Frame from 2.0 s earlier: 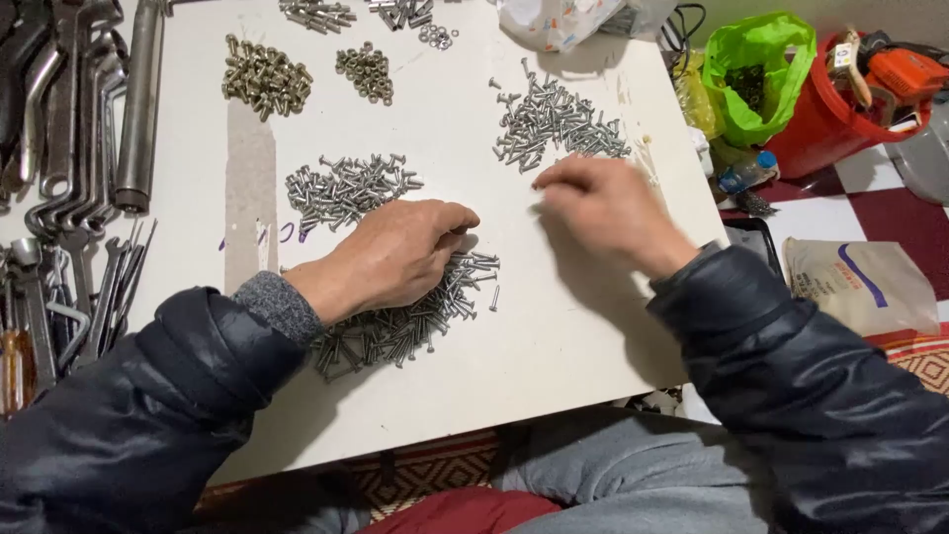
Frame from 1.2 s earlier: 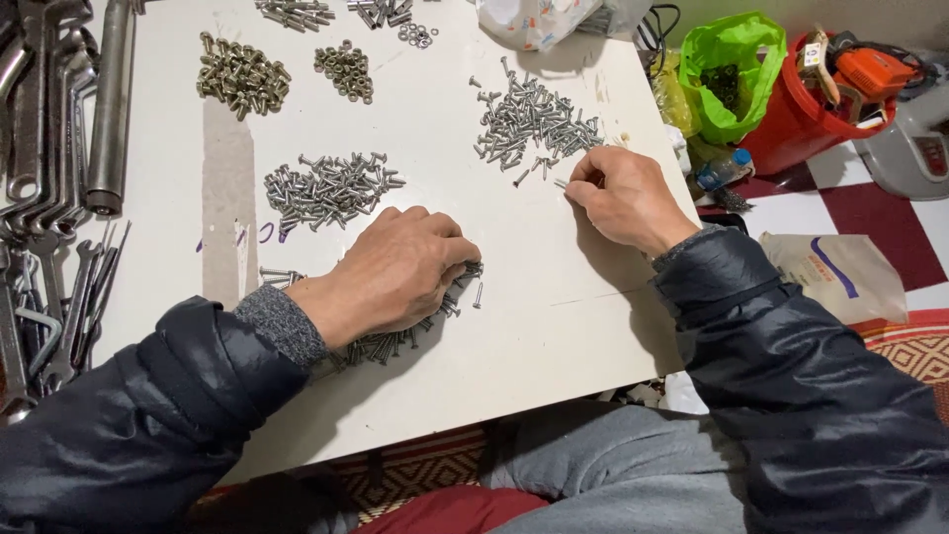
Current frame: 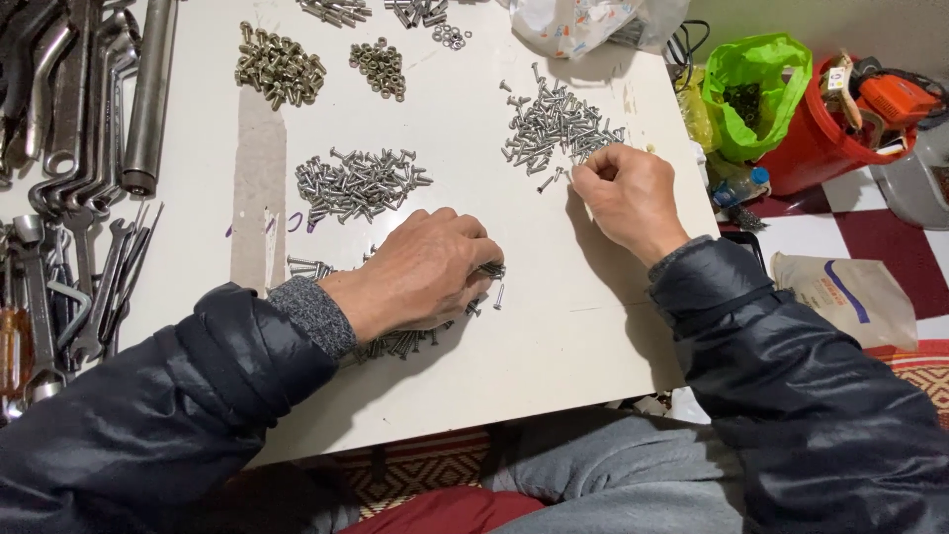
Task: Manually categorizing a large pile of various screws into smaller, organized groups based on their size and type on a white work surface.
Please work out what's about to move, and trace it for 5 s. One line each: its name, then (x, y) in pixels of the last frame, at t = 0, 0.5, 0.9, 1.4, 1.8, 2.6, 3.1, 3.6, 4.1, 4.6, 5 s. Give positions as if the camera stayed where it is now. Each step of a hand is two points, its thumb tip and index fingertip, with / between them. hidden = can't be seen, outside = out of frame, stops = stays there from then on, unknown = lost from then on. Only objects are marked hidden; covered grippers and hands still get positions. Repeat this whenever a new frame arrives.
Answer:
long silver screw: (547, 182) (547, 182) (535, 191) (508, 227) (482, 249) hidden hidden hidden hidden hidden hidden
short silver screw: hidden hidden hidden hidden (561, 175) (561, 175) (561, 175) (549, 173) (499, 170) (444, 167) (394, 163)
left hand: (484, 277)/(487, 269) (484, 279)/(487, 267) (487, 280)/(486, 270) (476, 248)/(482, 239) (473, 250)/(482, 236) (488, 265)/(491, 250) (492, 278)/(497, 267) (489, 288)/(490, 283) (487, 294)/(497, 281) (482, 297)/(487, 286) (487, 317)/(482, 293)
right hand: (578, 178)/(585, 184) (551, 206)/(552, 203) (550, 194)/(542, 180) (527, 224)/(517, 216) (492, 253)/(485, 251) (589, 181)/(572, 159) (576, 171)/(574, 164) (552, 181)/(552, 169) (555, 185)/(550, 181) (451, 185)/(464, 180) (394, 165)/(399, 149)

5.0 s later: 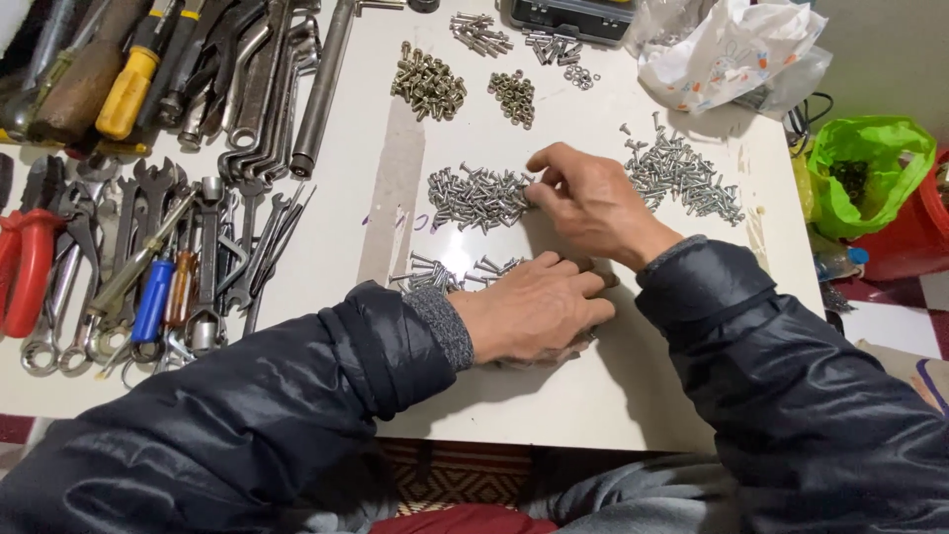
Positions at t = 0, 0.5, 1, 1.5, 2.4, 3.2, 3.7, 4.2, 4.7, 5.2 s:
silver screw: hidden hidden hidden (672, 228) (653, 220) stops
left hand: (586, 344)/(585, 320) (580, 344)/(598, 317) (588, 340)/(605, 315) (586, 343)/(596, 319) (580, 342)/(597, 314) (578, 344)/(590, 316) (584, 344)/(586, 313) (587, 345)/(598, 315) stops
right hand: (531, 186)/(534, 171) (698, 208)/(693, 197) (679, 217)/(666, 200) (672, 225)/(666, 214) (653, 205)/(650, 196) (629, 194)/(632, 189) (544, 183)/(539, 168) (690, 216)/(686, 198) (678, 217)/(670, 195) (677, 220)/(673, 211)

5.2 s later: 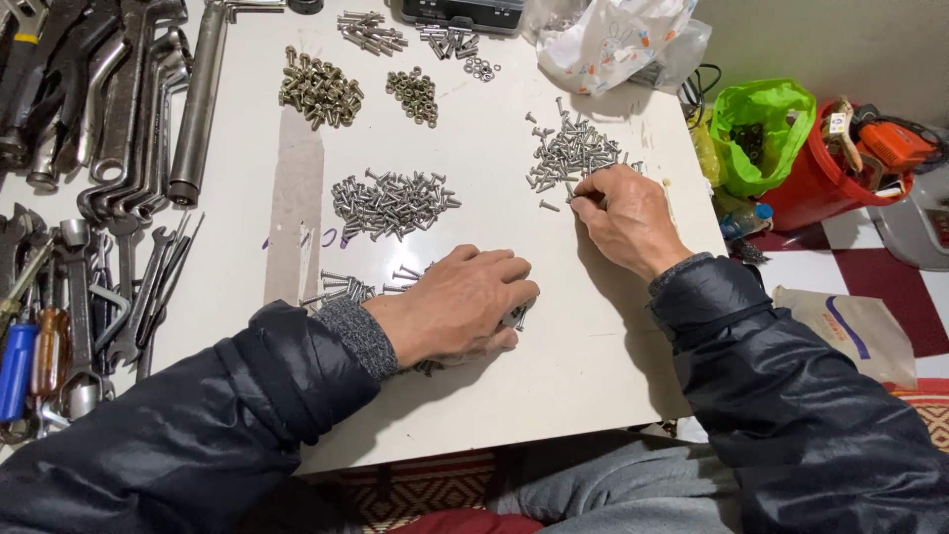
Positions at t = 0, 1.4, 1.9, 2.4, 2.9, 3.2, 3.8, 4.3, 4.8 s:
short silver screw: (571, 194) (561, 192) (553, 196) (536, 198) (486, 199) (451, 200) hidden hidden hidden
right hand: (581, 200)/(576, 192) (569, 197)/(568, 186) (581, 196)/(582, 192) (542, 194)/(553, 200) (563, 190)/(566, 192) (455, 204)/(460, 206) (605, 197)/(601, 189) (550, 205)/(569, 196) (555, 210)/(552, 195)

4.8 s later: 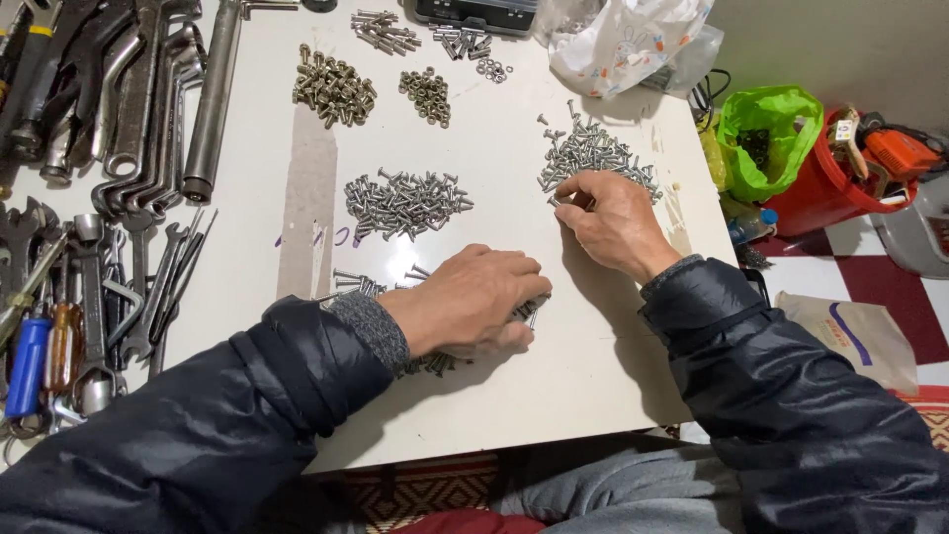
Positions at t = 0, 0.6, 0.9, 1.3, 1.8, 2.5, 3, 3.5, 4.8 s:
silver screw: (556, 203) (510, 259) (497, 278) hidden hidden hidden hidden hidden hidden
left hand: (528, 337)/(536, 296) (485, 210)/(504, 205) (480, 228)/(497, 225) (499, 258)/(503, 266) (502, 261)/(494, 277) (501, 264)/(488, 280) (501, 266)/(492, 281) (501, 267)/(497, 276) (502, 271)/(492, 283)
right hand: (563, 211)/(560, 196) (522, 259)/(514, 253) (517, 274)/(500, 273) (569, 210)/(562, 194) (580, 197)/(561, 175) (583, 202)/(572, 179) (575, 198)/(557, 171) (580, 208)/(566, 177) (581, 202)/(579, 196)

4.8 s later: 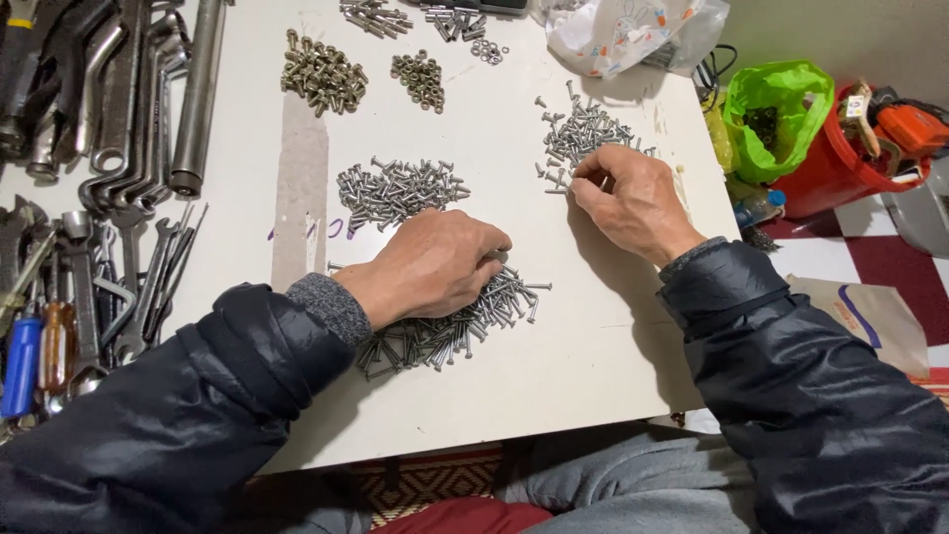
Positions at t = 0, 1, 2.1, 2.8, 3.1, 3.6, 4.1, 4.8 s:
long silver screw: (556, 191) (556, 191) (537, 220) hidden hidden hidden hidden hidden
long silver screw: hidden (565, 206) (533, 242) hidden hidden hidden hidden hidden
short silver screw: (540, 172) (540, 172) (540, 172) (540, 172) (540, 172) (528, 169) (508, 169) hidden
left hand: (497, 258)/(488, 270) (500, 251)/(496, 260) (523, 210)/(523, 205) (522, 258)/(515, 255) (524, 271)/(516, 271) (565, 317)/(560, 294) (537, 341)/(517, 323) (544, 319)/(520, 299)
right hand: (578, 185)/(577, 179) (580, 184)/(570, 172) (571, 213)/(556, 210) (564, 209)/(553, 205) (555, 175)/(551, 155) (534, 169)/(536, 173) (513, 169)/(516, 174) (541, 162)/(532, 146)

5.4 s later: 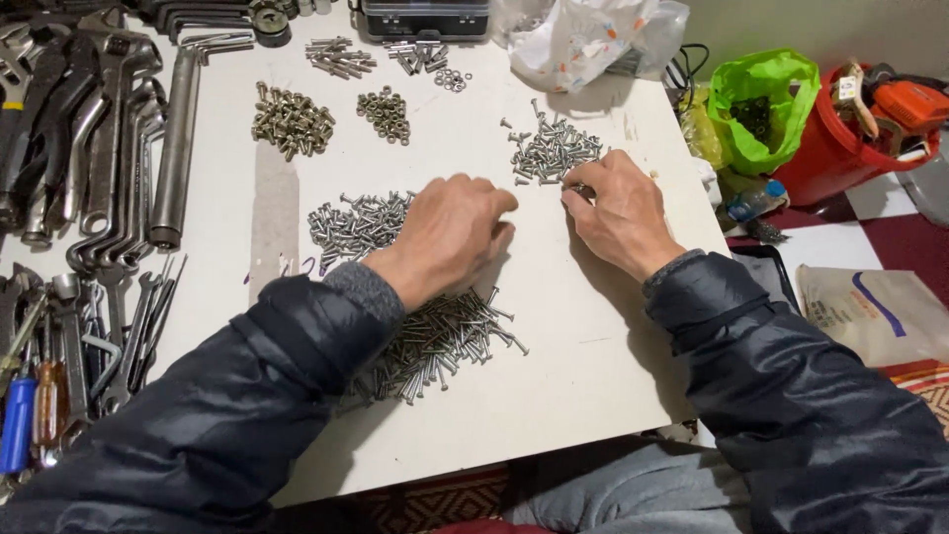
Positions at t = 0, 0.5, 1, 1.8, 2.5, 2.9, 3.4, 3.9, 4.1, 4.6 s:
small silver screw: hidden hidden hidden (566, 183) (488, 227) (416, 215) hidden hidden hidden hidden
left hand: (503, 218)/(504, 217) (522, 176)/(530, 175) (514, 177)/(515, 183) (394, 219)/(386, 216) (482, 231)/(484, 215) (427, 219)/(438, 210) (382, 219)/(391, 215) (440, 258)/(443, 254) (448, 265)/(449, 261) (453, 274)/(452, 271)
right hand: (571, 192)/(570, 182) (583, 186)/(573, 178) (599, 184)/(595, 169) (577, 176)/(576, 171) (497, 221)/(495, 233) (543, 193)/(539, 188) (619, 191)/(613, 173) (588, 201)/(586, 191) (586, 201)/(584, 197) (585, 203)/(577, 195)

